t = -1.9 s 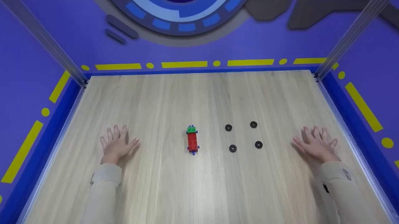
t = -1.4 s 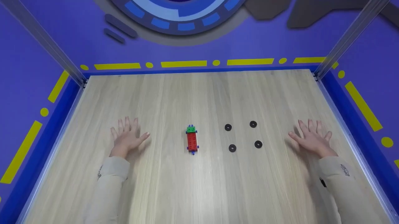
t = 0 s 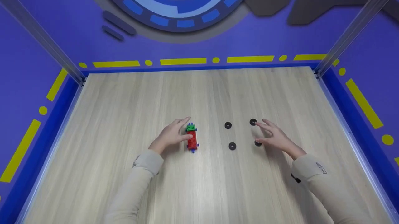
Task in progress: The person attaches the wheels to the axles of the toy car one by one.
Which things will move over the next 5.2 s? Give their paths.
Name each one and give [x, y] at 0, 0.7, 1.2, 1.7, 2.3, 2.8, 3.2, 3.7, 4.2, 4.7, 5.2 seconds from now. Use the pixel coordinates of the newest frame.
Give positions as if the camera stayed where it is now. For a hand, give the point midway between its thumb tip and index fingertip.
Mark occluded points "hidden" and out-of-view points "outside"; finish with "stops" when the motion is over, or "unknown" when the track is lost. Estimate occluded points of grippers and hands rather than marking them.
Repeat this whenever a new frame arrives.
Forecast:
red, green and blue toy car: [192, 138] [192, 137] [192, 137] [193, 138] [189, 137] [187, 136] [188, 137] [192, 139] [196, 140] [200, 141] [205, 143]
black toy wheel: [257, 142] [258, 142] [258, 142] [258, 142] [258, 142] [258, 142] [258, 142] [256, 139] [251, 140] [242, 143] [234, 147]
left hand: [193, 129] [197, 130] [199, 131] [199, 131] [193, 130] [189, 130] [189, 131] [193, 132] [197, 134] [201, 135] [207, 136]
right hand: [258, 133] [257, 142] [258, 144] [258, 145] [258, 145] [258, 144] [258, 144] [257, 141] [251, 142] [242, 146] [235, 150]

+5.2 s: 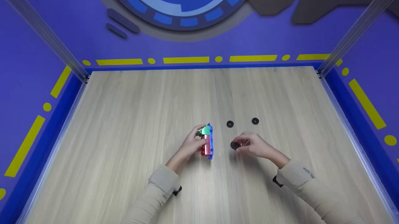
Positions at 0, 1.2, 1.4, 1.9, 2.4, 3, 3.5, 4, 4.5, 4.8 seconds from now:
black toy wheel: [236, 146] [221, 149] [220, 149] [219, 150] [218, 148] stops
right hand: [236, 149] [222, 152] [221, 152] [220, 153] [219, 151] [219, 150] [217, 148] stops

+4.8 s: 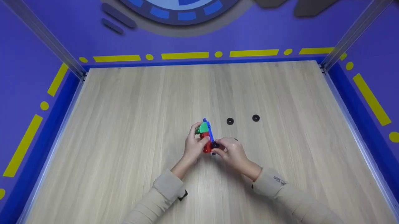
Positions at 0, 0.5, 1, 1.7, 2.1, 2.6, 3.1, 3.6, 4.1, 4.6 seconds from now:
black toy wheel: [236, 140] [236, 140] [236, 140] [236, 140] [236, 140] [234, 142] [234, 142] [235, 141] [231, 131] [223, 132]
right hand: [215, 148] [214, 151] [213, 154] [227, 145] [231, 143] [234, 143] [234, 145] [235, 143] [231, 134] [223, 134]

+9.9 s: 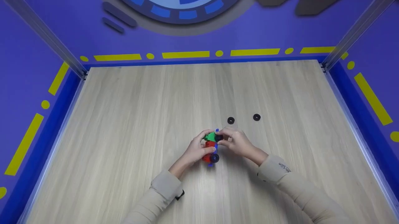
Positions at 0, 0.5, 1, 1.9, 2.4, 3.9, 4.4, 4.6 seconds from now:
left hand: [217, 141] [217, 142] [216, 142] [214, 149] [214, 149] [204, 141] stops
right hand: [219, 141] [219, 142] [220, 144] [219, 145] [220, 150] [225, 144] [226, 148] [225, 150]

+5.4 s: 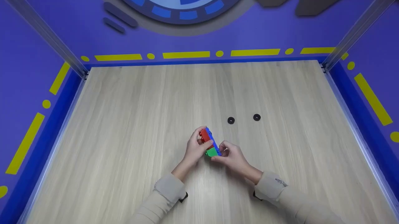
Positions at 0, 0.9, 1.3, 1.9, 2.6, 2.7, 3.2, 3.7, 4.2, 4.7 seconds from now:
red, green and blue toy car: [209, 143] [202, 141] [201, 139] [202, 140] stops
black toy wheel: [231, 120] [231, 120] [231, 120] [231, 120] [231, 120] [231, 120] [231, 123] [228, 127] [223, 132] [217, 141]
left hand: [211, 136] [202, 134] [200, 133] [202, 134] stops
right hand: [218, 157] [228, 140] [232, 127] [232, 122] [232, 123] [231, 123] [232, 126] [229, 130] [224, 136] [218, 145]

